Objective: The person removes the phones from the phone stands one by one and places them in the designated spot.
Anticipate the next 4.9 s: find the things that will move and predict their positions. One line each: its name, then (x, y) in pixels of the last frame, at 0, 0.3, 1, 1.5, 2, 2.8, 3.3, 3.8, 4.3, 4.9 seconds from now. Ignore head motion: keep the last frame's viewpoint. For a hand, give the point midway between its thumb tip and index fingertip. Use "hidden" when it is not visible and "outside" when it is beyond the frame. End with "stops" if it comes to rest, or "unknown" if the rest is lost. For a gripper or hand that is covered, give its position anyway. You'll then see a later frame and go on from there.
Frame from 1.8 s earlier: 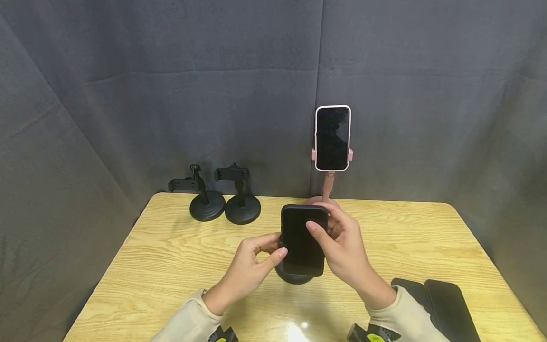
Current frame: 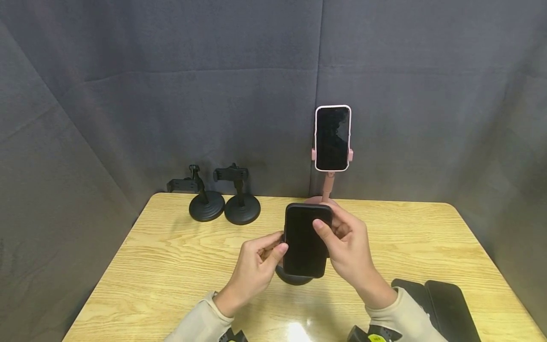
black smartphone: (307, 240) (308, 241) (305, 239) (306, 237) (306, 234) (306, 227) (307, 221) (329, 195) (338, 197) (349, 201)
black phone stand with round base: (296, 272) (296, 272) (296, 272) (296, 272) (296, 272) (296, 272) (296, 272) (301, 258) stops
right hand: (311, 212) (311, 213) (309, 210) (309, 209) (311, 208) (312, 199) (314, 190) (337, 165) (349, 168) (362, 170)

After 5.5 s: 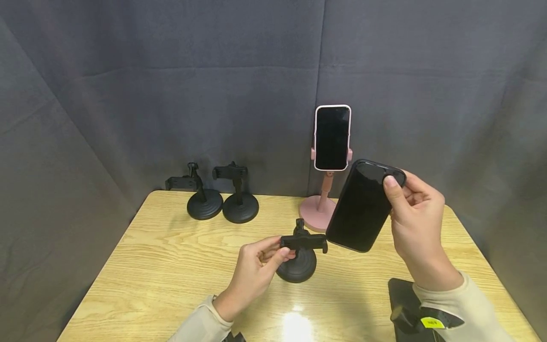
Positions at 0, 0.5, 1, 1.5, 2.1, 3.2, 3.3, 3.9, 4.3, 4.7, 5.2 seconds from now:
black smartphone: (363, 206) (373, 224) (372, 242) (368, 254) (367, 256) stops
black phone stand with round base: (299, 254) (300, 253) (301, 252) (299, 251) (298, 252) (287, 227) (288, 224) (285, 212) (282, 205) (279, 203) (279, 201)
left hand: (290, 239) (291, 238) (293, 233) (293, 232) (290, 230) (279, 204) (278, 201) (277, 189) (275, 181) (272, 177) (274, 176)
right hand: (378, 177) (385, 195) (381, 213) (377, 223) stops

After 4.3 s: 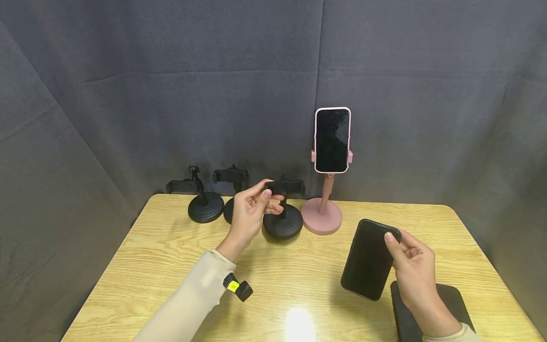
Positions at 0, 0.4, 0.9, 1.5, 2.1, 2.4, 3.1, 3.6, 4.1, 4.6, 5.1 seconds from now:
black smartphone: (370, 259) (369, 260) (370, 261) (370, 260) (370, 262) (370, 265) (373, 274) (374, 281) (376, 289) (377, 294) (378, 295)
right hand: (378, 228) (378, 229) (377, 229) (378, 229) (377, 230) (378, 232) (383, 238) (383, 244) (382, 252) (380, 256) (382, 257)

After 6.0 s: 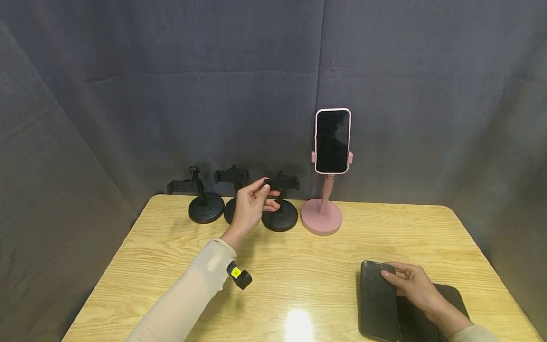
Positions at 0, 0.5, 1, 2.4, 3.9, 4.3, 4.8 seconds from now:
right hand: (375, 263) (377, 267) (377, 271) (372, 273) stops

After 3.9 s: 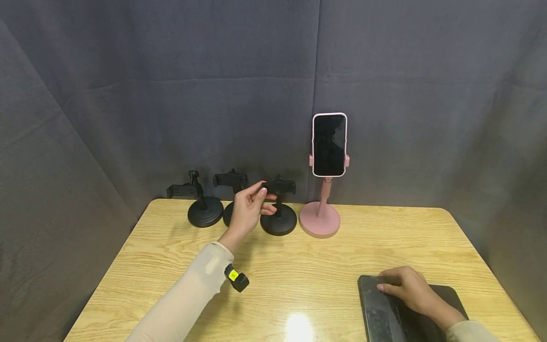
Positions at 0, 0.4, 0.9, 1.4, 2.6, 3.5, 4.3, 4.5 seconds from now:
left hand: (269, 183) (269, 183) (268, 183) (268, 186) (268, 208) (280, 232) (293, 234) (295, 233)
right hand: (372, 277) (372, 277) (373, 278) (372, 277) (365, 260) (350, 268) (346, 260) (345, 259)

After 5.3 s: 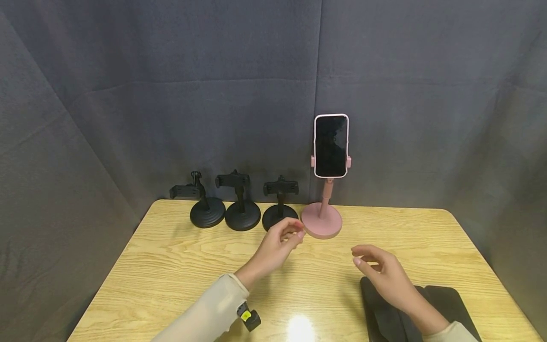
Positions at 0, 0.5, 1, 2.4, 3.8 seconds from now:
left hand: (303, 226) (308, 220) (313, 213) (321, 184) unknown
right hand: (348, 248) (346, 242) (346, 235) (346, 184) unknown

